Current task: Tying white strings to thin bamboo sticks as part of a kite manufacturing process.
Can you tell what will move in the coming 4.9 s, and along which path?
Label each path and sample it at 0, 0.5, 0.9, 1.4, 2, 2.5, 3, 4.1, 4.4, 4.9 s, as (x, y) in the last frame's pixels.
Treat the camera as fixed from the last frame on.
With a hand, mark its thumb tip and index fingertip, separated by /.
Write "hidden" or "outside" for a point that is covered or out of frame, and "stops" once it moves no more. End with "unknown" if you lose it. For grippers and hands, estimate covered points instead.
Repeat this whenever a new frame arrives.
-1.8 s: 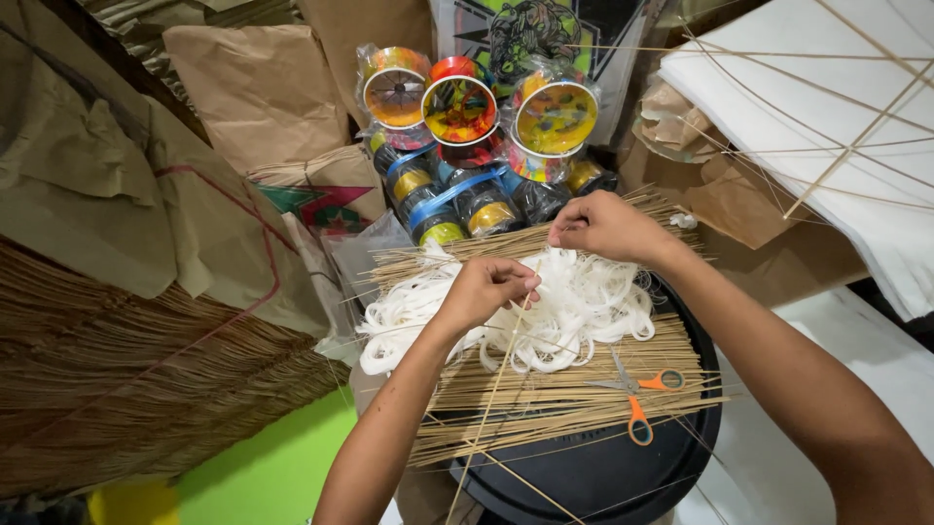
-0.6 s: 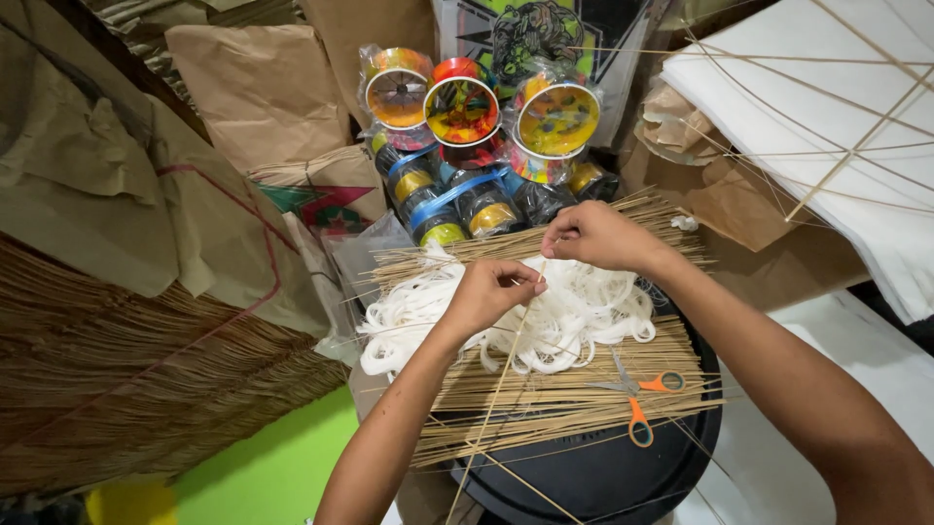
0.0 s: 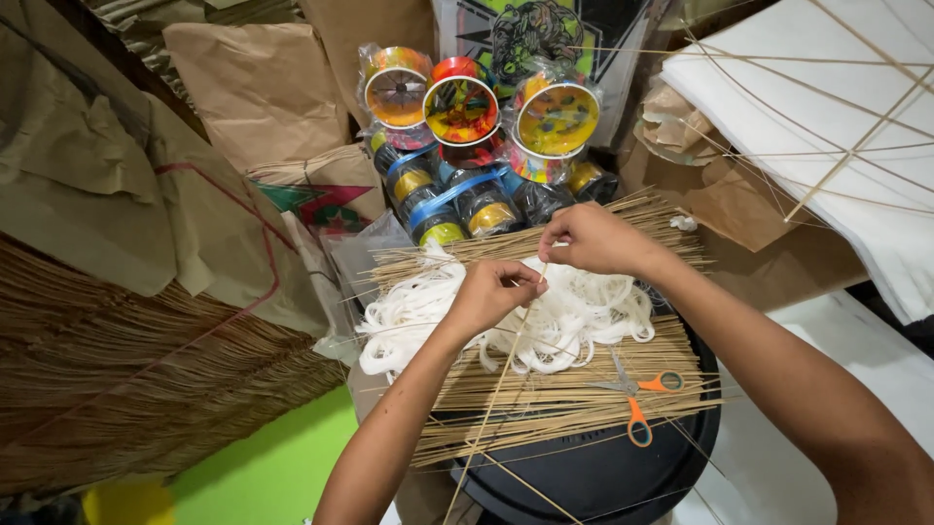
bamboo kite frame with string: (508, 360) (508, 360) (507, 361) (504, 360) (498, 358) (501, 360) (497, 355) stops
left hand: (539, 293)/(544, 281) (542, 282)/(546, 270) (544, 286)/(548, 268) (541, 278)/(546, 262) (539, 282)/(545, 268) (545, 284)/(553, 271) (537, 277)/(544, 263) (539, 276)/(545, 263) (536, 271)/(544, 255) (535, 268)/(542, 252)

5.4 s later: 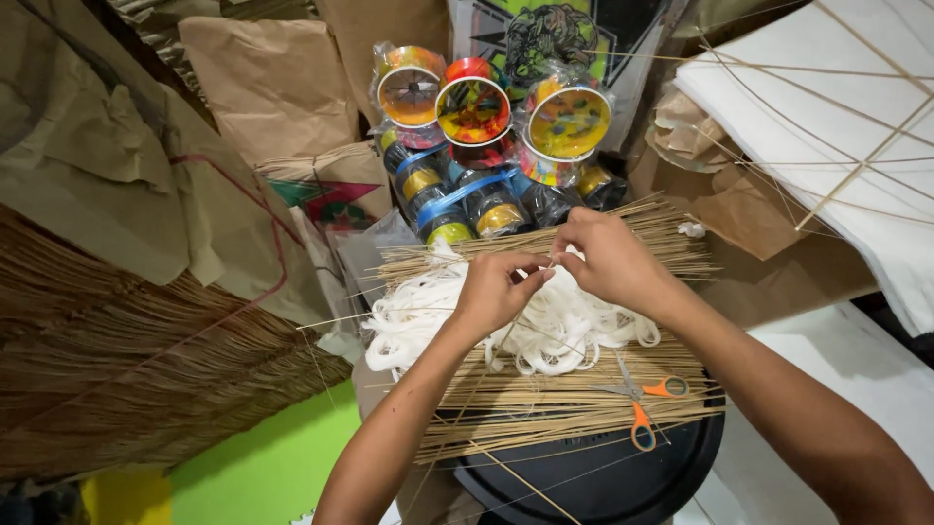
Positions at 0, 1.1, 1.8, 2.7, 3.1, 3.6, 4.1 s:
bamboo kite frame with string: (489, 354) (489, 355) (492, 355) (500, 356) (507, 357) (520, 355) (519, 356)
left hand: (545, 274)/(554, 262) (549, 274)/(558, 264) (548, 273)/(558, 261) (553, 275)/(563, 264) (558, 275)/(566, 265) (572, 278)/(570, 258) (566, 281)/(565, 264)
right hand: (560, 258)/(562, 256) (561, 259)/(565, 257) (561, 267)/(566, 265) (567, 270)/(570, 266) (571, 270)/(566, 268) (552, 283)/(555, 281) (573, 248)/(560, 242)

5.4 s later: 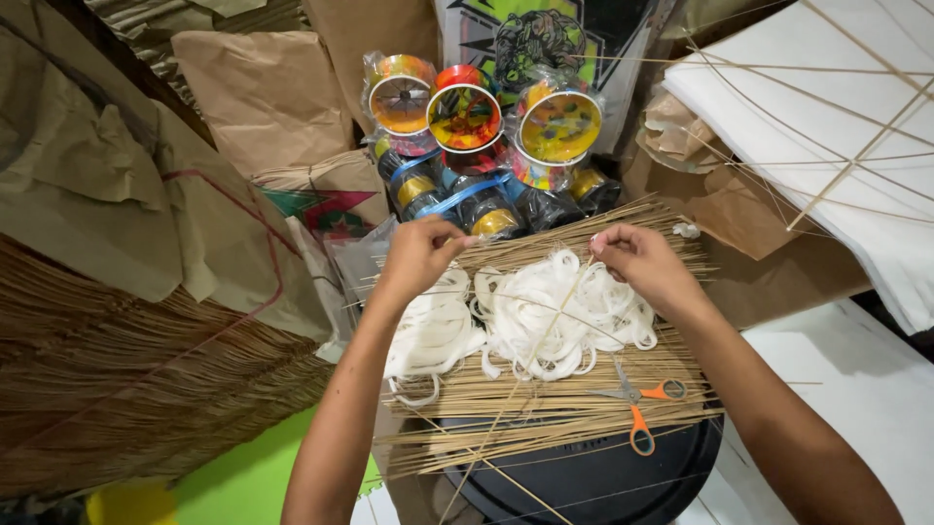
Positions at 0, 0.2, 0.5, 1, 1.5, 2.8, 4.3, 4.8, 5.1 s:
bamboo kite frame with string: (536, 350) (542, 346) (561, 342) (573, 343) (571, 342) (527, 306) (482, 306) (464, 297) (454, 299)
left hand: (472, 242)/(466, 241) (451, 244)/(447, 242) (424, 252)/(427, 252) (397, 257)/(401, 263) (394, 272)/(402, 278) (342, 277)/(349, 278) (305, 269)/(311, 266) (263, 271)/(262, 268) (260, 273)/(258, 274)
right hand: (594, 250)/(595, 249) (604, 244)/(603, 242) (632, 238)/(632, 231) (648, 233)/(649, 238) (653, 233)/(653, 234) (571, 166)/(575, 163) (513, 153)/(517, 154) (484, 141)/(482, 147) (463, 145)/(465, 148)

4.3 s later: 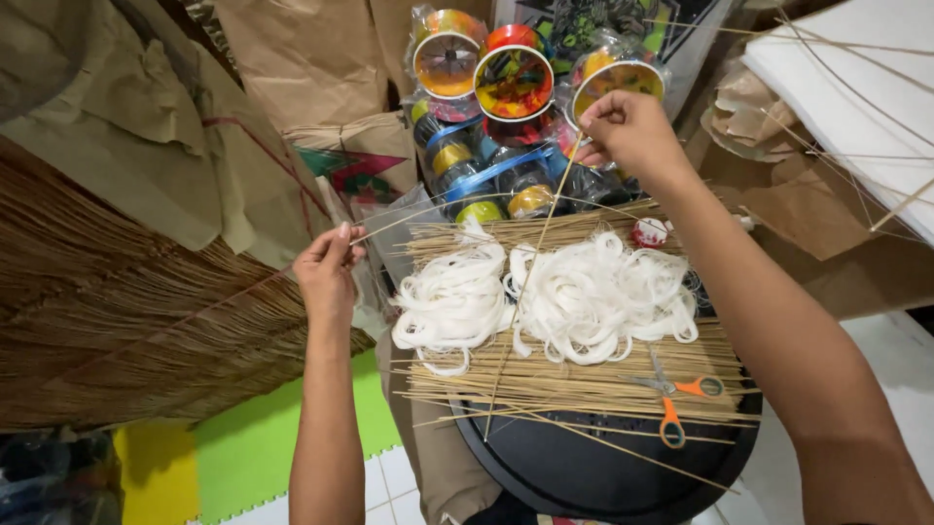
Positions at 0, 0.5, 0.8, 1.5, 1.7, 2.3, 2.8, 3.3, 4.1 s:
bamboo kite frame with string: (527, 283) (511, 272) (500, 273) (501, 286) (472, 302) (606, 314) (596, 321) stops
left hand: (347, 229)/(353, 227) (305, 228)/(304, 225) (301, 230)/(299, 230) (334, 210)/(339, 211) (308, 226)/(314, 228) (390, 241)/(394, 243) (421, 260)/(428, 266) (400, 257)/(407, 262) (398, 258)/(406, 263)
right hand: (578, 122)/(582, 124) (552, 107)/(550, 112) (531, 109)/(532, 113) (561, 159)/(558, 156) (531, 186)/(527, 182) (626, 143)/(625, 142) (647, 170)/(648, 167) (695, 203)/(687, 181) (681, 259)/(669, 246)

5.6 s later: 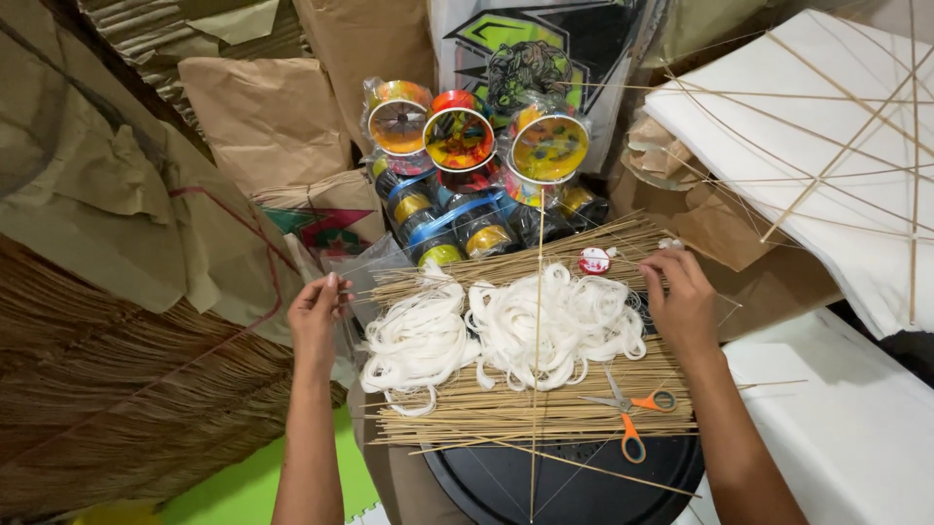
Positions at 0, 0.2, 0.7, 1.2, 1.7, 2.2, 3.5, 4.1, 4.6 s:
bamboo kite frame with string: (537, 343) (536, 342) (515, 337) (522, 334) (516, 331) (509, 329) (461, 311) (459, 313) (466, 313)
left hand: (333, 278)/(340, 280) (330, 271)/(334, 274) (521, 274)/(502, 242) (539, 268)/(531, 224) (537, 273)/(533, 232) (519, 267)/(513, 228) (461, 240)/(451, 207) (461, 241)/(451, 207) (469, 247)/(459, 206)
right hand: (642, 263)/(644, 263) (641, 265)/(642, 264) (619, 269)/(620, 268) (586, 210)/(569, 195) (549, 184)/(543, 179) (659, 110)/(638, 86) (695, 243)/(681, 245) (691, 258)/(677, 261) (637, 214)/(634, 213)

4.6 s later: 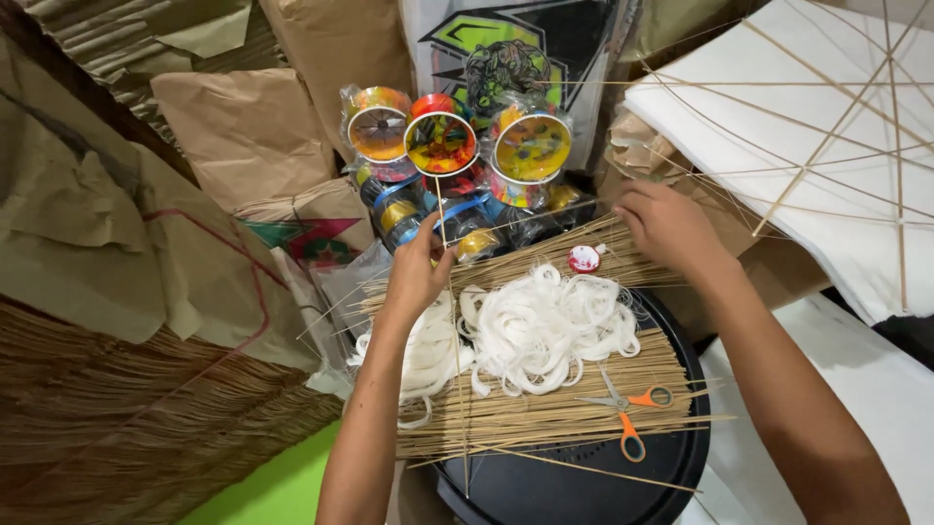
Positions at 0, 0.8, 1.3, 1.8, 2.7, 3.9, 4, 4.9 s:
left hand: (454, 254)/(442, 213) (599, 303)/(612, 281) (603, 308)/(610, 302) (610, 316)/(614, 311) (619, 315)/(624, 311) (622, 317)/(626, 311) (627, 319)/(628, 310) (615, 310)/(624, 312)
right hand: (621, 211)/(619, 210) (612, 297)/(605, 299) (631, 308)/(618, 305) (627, 322)/(626, 315) (651, 344)/(641, 335) (700, 294)/(695, 287) (701, 293)/(695, 284) (715, 312)/(713, 298)

